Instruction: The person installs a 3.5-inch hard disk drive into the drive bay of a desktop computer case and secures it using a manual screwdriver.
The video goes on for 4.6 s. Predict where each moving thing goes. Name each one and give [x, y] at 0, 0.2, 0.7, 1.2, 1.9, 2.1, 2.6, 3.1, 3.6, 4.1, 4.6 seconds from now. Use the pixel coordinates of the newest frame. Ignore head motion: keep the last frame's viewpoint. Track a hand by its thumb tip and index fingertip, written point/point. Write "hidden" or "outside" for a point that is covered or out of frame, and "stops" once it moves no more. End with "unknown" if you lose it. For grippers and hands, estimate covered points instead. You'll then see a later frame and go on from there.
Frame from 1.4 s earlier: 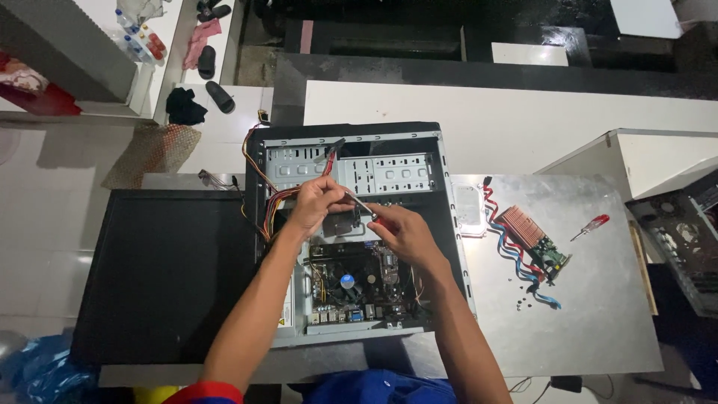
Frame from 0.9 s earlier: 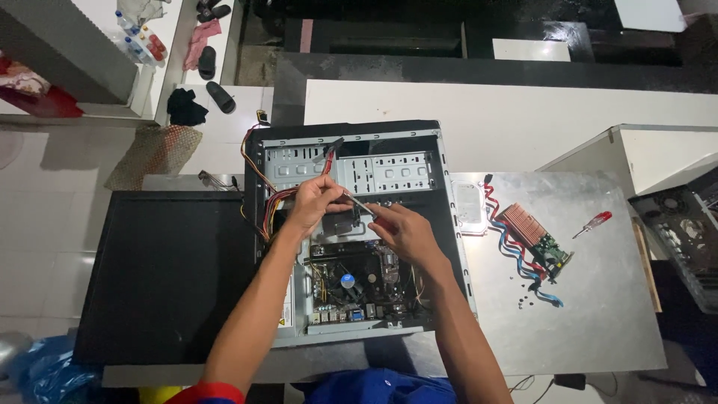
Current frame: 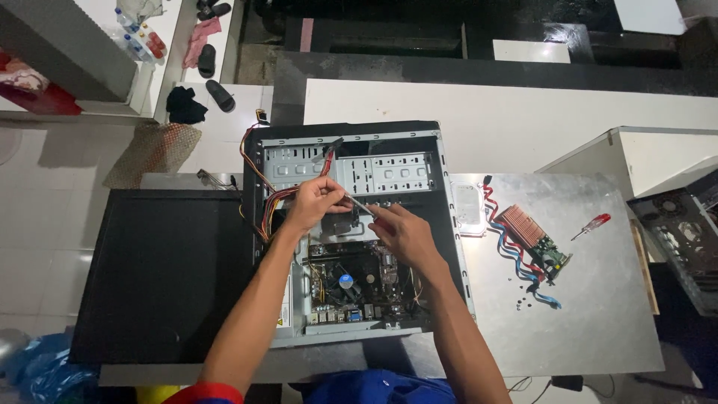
large screwdriver with red, black and white handle: [378, 219] [377, 219] [375, 219] [374, 219] [365, 200] [395, 184] [400, 148] [380, 149] [377, 148] [358, 141] [358, 141]
left hand: [343, 193]/[346, 192] [344, 189]/[346, 187] [347, 187]/[347, 185] [352, 192]/[354, 185] [331, 176]/[334, 176] [358, 192]/[360, 202] [362, 221]/[349, 211] [362, 223]/[350, 215] [361, 218]/[348, 209] [364, 219]/[350, 210] [361, 220]/[346, 228]
right hand: [372, 228]/[370, 209] [368, 225]/[369, 209] [364, 226]/[366, 210] [365, 224]/[366, 209] [371, 220]/[386, 204] [389, 204]/[407, 192] [405, 149]/[432, 135] [380, 148]/[400, 131] [376, 149]/[394, 130] [360, 146]/[361, 123] [346, 126]/[372, 114]

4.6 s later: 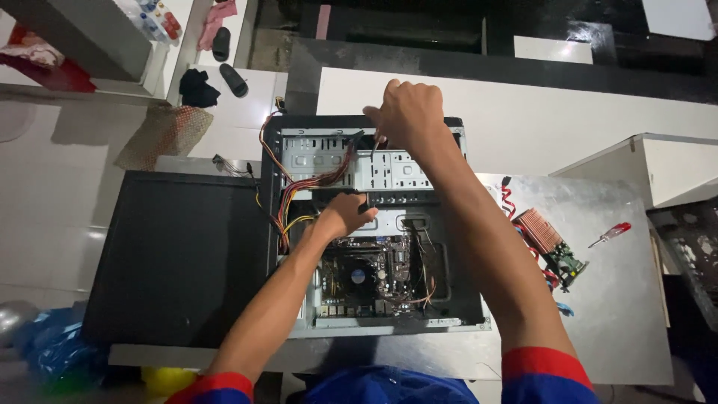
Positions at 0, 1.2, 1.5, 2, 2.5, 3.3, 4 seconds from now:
left hand: [377, 213]/[362, 220] [379, 211]/[363, 207] [379, 214]/[364, 216] [379, 212]/[363, 215] [378, 211]/[364, 214] [378, 212]/[364, 215] [376, 209]/[365, 204]
right hand: [371, 116]/[398, 106] [374, 123]/[396, 104] [376, 125]/[395, 104] [374, 112]/[391, 103] [382, 129]/[381, 101] [387, 126]/[375, 100] [366, 114]/[383, 96]

